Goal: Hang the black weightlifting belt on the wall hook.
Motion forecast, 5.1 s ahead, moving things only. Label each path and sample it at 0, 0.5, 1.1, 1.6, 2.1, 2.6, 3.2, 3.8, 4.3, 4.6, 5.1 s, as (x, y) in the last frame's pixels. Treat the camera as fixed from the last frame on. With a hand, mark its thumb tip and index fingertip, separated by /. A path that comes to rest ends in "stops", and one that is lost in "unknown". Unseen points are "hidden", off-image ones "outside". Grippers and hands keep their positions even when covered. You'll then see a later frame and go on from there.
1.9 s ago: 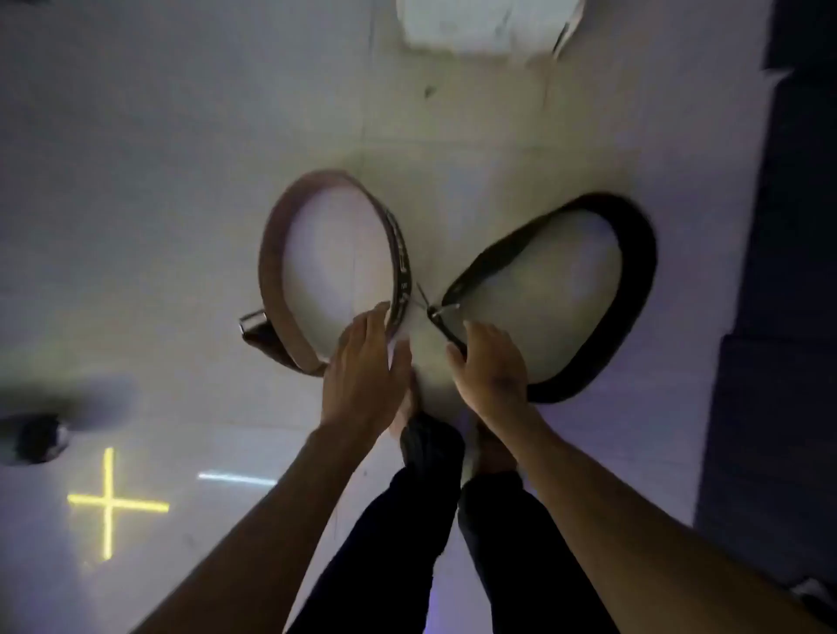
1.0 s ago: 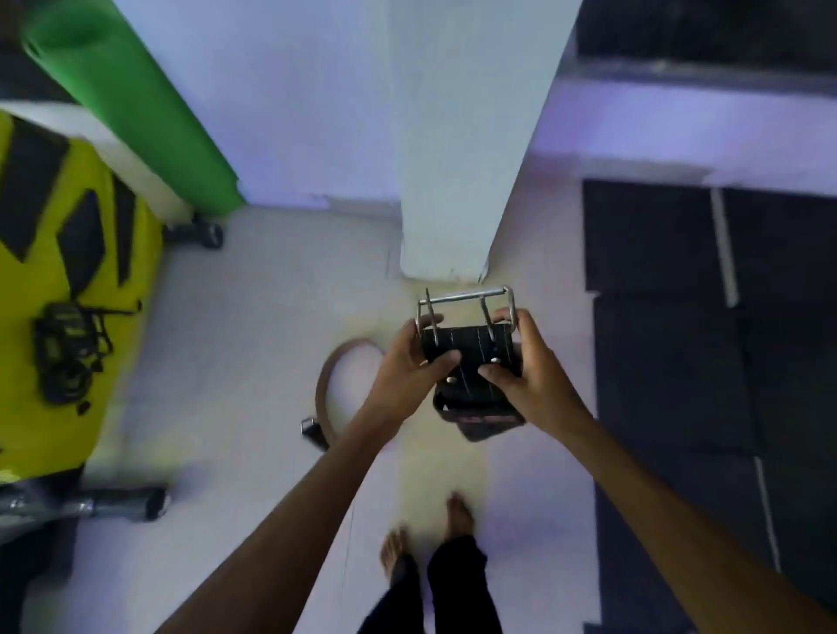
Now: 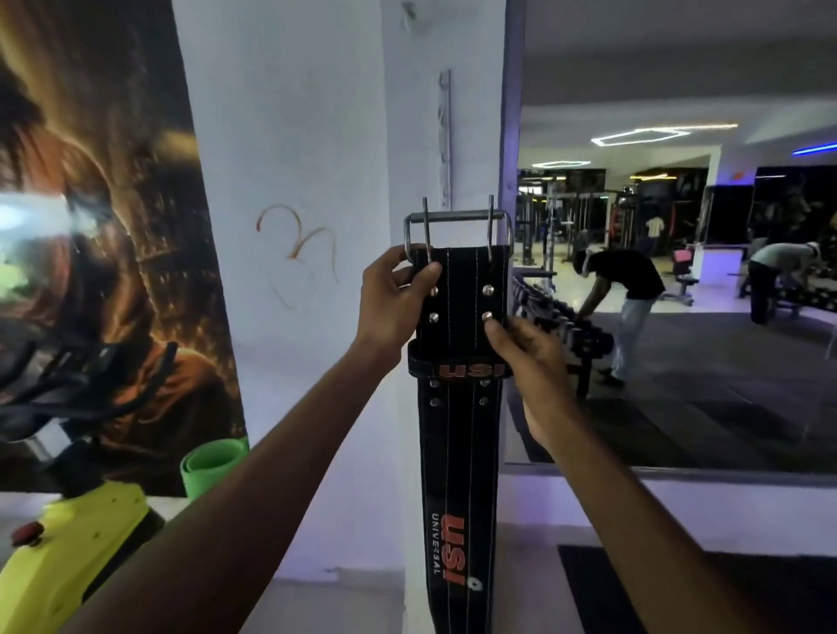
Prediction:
black USI weightlifting belt: (459, 457) (475, 405) (478, 406) (473, 411) (474, 391) (486, 402) (485, 414) (490, 424) (476, 413) (453, 382) (441, 332)
left hand: (434, 270)/(435, 261) (450, 188)/(450, 182) (454, 177)/(451, 171) (449, 183)/(447, 175) (463, 237)/(457, 221) (472, 451)/(463, 456) (470, 441)/(470, 458) (468, 217)/(444, 186) (452, 241)/(460, 229) (428, 231)/(430, 222) (420, 208)/(411, 193)
right hand: (486, 325)/(478, 320) (473, 453)/(485, 445) (475, 421)/(494, 437) (564, 197)/(539, 204) (515, 133)/(512, 146) (525, 156)/(520, 166) (523, 167)/(521, 176) (536, 194)/(547, 192) (505, 224)/(504, 220) (470, 219)/(470, 216) (449, 200)/(457, 188)

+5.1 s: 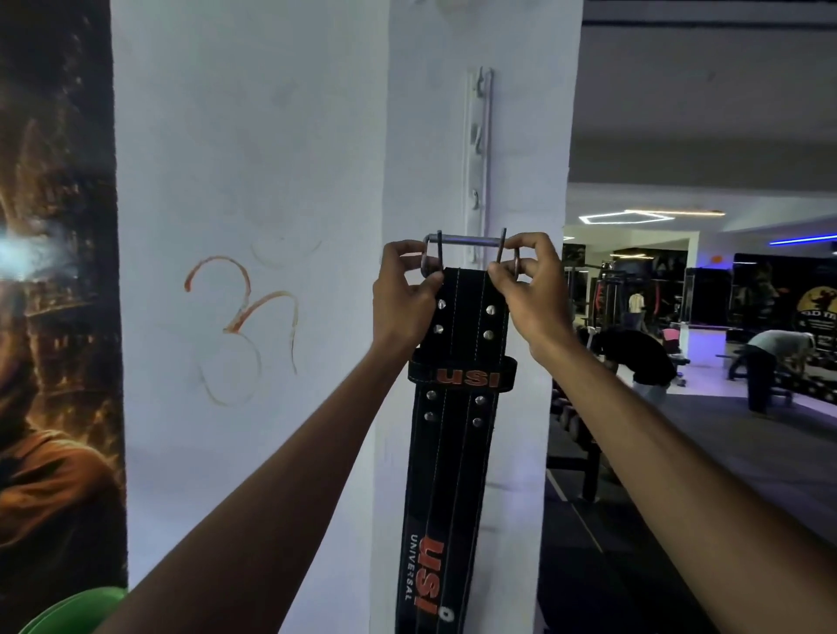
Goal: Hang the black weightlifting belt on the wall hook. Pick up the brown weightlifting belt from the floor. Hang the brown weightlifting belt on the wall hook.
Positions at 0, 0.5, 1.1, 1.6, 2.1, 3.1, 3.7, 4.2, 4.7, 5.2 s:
black USI weightlifting belt: (447, 471) (477, 465) (459, 496) stops
left hand: (434, 277)/(420, 250) (449, 282)/(432, 258) (447, 308)/(425, 297) outside outside outside outside unknown
right hand: (491, 266)/(505, 247) (494, 269)/(516, 255) (512, 314)/(522, 297) outside outside outside outside unknown

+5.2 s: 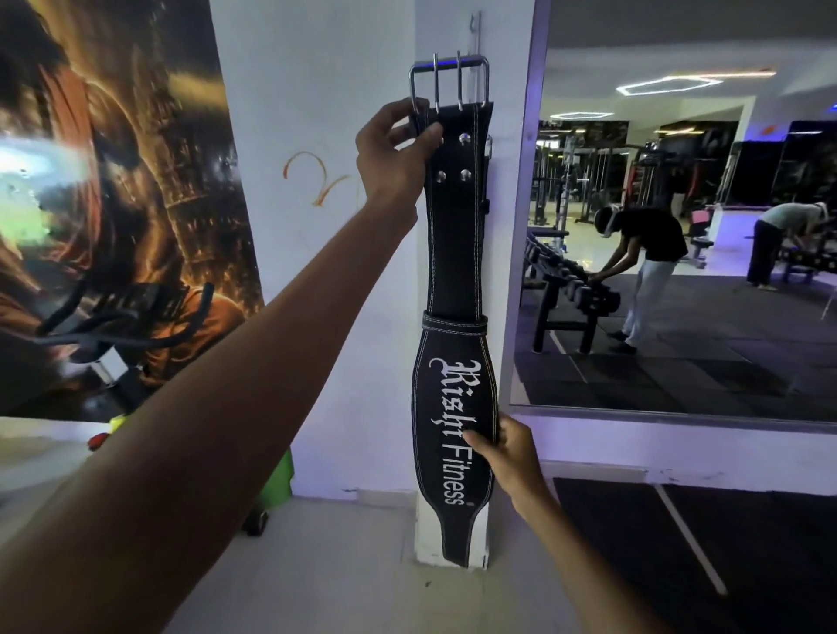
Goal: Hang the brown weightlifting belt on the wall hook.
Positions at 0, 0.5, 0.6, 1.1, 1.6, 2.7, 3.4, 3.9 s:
brown-lined Rishi Fitness weightlifting belt: (454, 386) (456, 381) (453, 384) (456, 377) (462, 379) (455, 394) (481, 386) (478, 304)
left hand: (434, 140)/(423, 117) (429, 136)/(419, 112) (428, 141)/(418, 118) (435, 135)/(427, 111) (430, 317)/(445, 310) (406, 237)/(400, 236) (487, 163)/(494, 148) (468, 123)/(463, 100)
right hand: (462, 434)/(468, 420) (455, 415)/(465, 413) (454, 437)/(462, 431) (462, 120)/(471, 93) (473, 114)/(477, 94) (483, 146)/(516, 120) (513, 166)/(521, 144) (485, 122)/(505, 86)

